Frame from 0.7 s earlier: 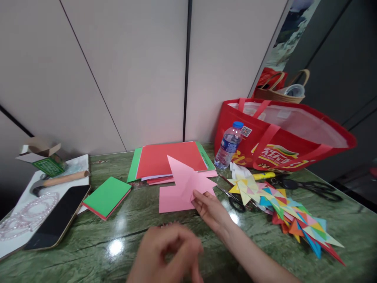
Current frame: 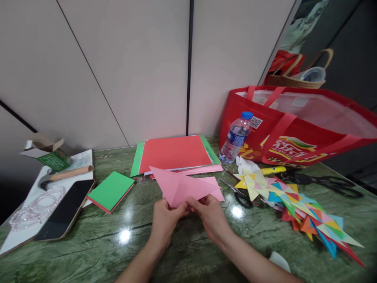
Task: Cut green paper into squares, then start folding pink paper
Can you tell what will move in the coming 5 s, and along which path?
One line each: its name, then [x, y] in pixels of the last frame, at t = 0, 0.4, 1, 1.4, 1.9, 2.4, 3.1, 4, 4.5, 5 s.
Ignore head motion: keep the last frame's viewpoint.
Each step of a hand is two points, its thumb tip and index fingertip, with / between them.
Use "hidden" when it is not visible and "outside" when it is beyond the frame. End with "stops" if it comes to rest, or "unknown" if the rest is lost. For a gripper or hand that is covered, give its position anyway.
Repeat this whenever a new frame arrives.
folded pink origami piece: [178, 187] [179, 186] [179, 182] [178, 182] [168, 176] [173, 174] [169, 166] stops
flat pink paper rectangle: [197, 191] [197, 191] [197, 191] [197, 191] [191, 195] [191, 199] [191, 211] [187, 214] [188, 206] [190, 203]
left hand: [191, 203]/[187, 200] [190, 204]/[185, 199] [183, 198]/[179, 190] [167, 186]/[166, 189] [158, 181]/[157, 182] [166, 180]/[163, 178] [166, 183]/[164, 173] [166, 207]/[168, 215] [88, 193]/[71, 187] [92, 194]/[69, 191]
right hand: [188, 198]/[191, 194] [186, 200]/[190, 197] [198, 186]/[198, 192] [200, 184]/[198, 186] [187, 211]/[182, 196] [188, 210]/[186, 196] [185, 226]/[187, 203] [186, 213]/[184, 208] [183, 222]/[183, 217] [183, 223]/[183, 217]

